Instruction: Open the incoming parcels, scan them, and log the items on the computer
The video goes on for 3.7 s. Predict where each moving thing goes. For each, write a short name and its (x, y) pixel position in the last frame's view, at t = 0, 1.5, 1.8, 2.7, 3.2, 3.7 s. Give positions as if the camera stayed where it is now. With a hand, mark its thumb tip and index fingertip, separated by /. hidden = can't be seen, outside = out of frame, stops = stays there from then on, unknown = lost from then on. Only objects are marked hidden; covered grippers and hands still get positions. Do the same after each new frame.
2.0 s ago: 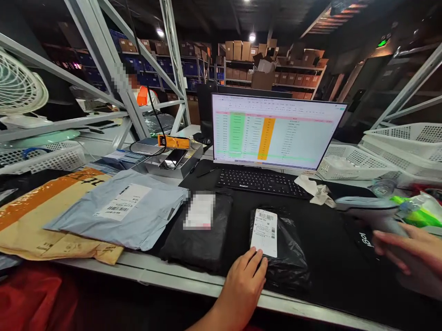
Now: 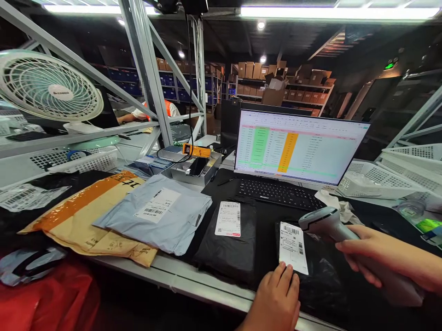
gray handheld barcode scanner: (335, 230) (354, 232) (355, 246) (340, 245) (337, 244) (343, 241)
right hand: (332, 246)/(334, 246) (355, 256)/(345, 248) (347, 263)/(339, 256) (361, 274)/(343, 269) (361, 274)/(349, 273) (367, 271)/(345, 259)

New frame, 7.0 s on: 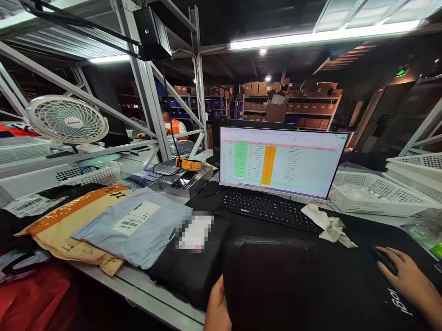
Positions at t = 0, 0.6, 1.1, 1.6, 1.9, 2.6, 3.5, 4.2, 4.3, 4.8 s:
small black plastic mailer: (269, 280) (276, 286) (275, 282) (267, 285) (273, 289) (273, 289) (278, 321) (292, 319) (290, 324) outside
tan box in clear plastic bag: hidden hidden hidden hidden hidden (264, 279) (269, 268) (279, 268) (279, 267) (278, 282)
thin black cutting tool: hidden hidden (377, 256) (294, 279) (375, 271) (395, 298) stops
left hand: (241, 278)/(242, 274) (247, 292)/(249, 270) (247, 281)/(250, 290) (248, 285)/(251, 292) (252, 282)/(251, 286) (251, 256)/(253, 265) (253, 251)/(257, 254) (257, 234)/(256, 244) (253, 230)/(250, 241) (246, 228)/(246, 241)

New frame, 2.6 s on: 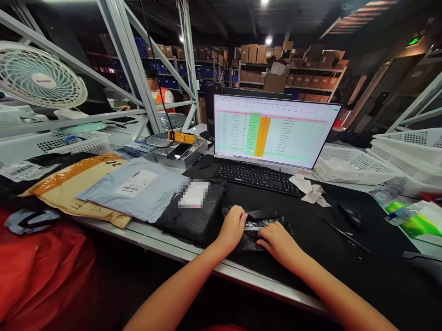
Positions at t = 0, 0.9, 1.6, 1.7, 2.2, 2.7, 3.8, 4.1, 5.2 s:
small black plastic mailer: (258, 231) (260, 248) (270, 245) (268, 248) (259, 256) (258, 259) (263, 272) stops
tan box in clear plastic bag: (251, 228) (256, 220) (264, 216) (263, 214) (261, 224) (247, 228) (249, 228) (258, 245) (290, 232)
left hand: (241, 212)/(243, 219) (243, 209)/(247, 211) (247, 191)/(245, 200) (243, 187)/(241, 197) (238, 185)/(237, 196) (231, 229)/(234, 226) (236, 223)/(240, 229) (227, 226)/(246, 228) (278, 238)/(273, 229)
right hand: (258, 242)/(260, 242) (279, 266)/(274, 268) (288, 248)/(279, 233) (273, 250)/(266, 233) (275, 264)/(266, 256) (268, 255)/(261, 248) (253, 231)/(255, 198) (267, 239)/(258, 210) (324, 200)/(322, 205)

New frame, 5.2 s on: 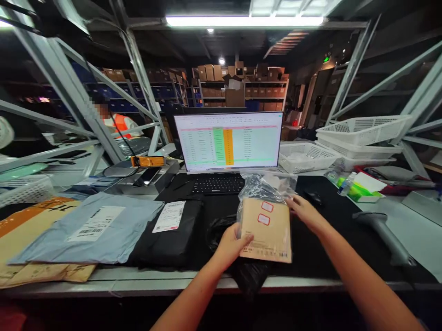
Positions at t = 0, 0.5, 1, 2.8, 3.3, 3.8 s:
gray handheld barcode scanner: (381, 232) (335, 239) (300, 244) hidden hidden hidden
small black plastic mailer: (242, 265) (242, 265) (242, 265) hidden hidden (215, 266)
tan box in clear plastic bag: (266, 225) (243, 220) (233, 218) hidden hidden hidden
left hand: (254, 233)/(251, 227) (226, 227)/(230, 225) (220, 233)/(222, 232) unknown

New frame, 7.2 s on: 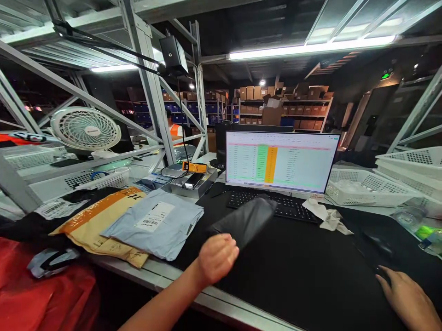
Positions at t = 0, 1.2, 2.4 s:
larger black plastic mailer: (243, 223) (261, 260) (271, 272)
thin black cutting tool: (366, 259) (380, 269) hidden
left hand: (230, 254)/(238, 258) (254, 289)/(255, 281) outside

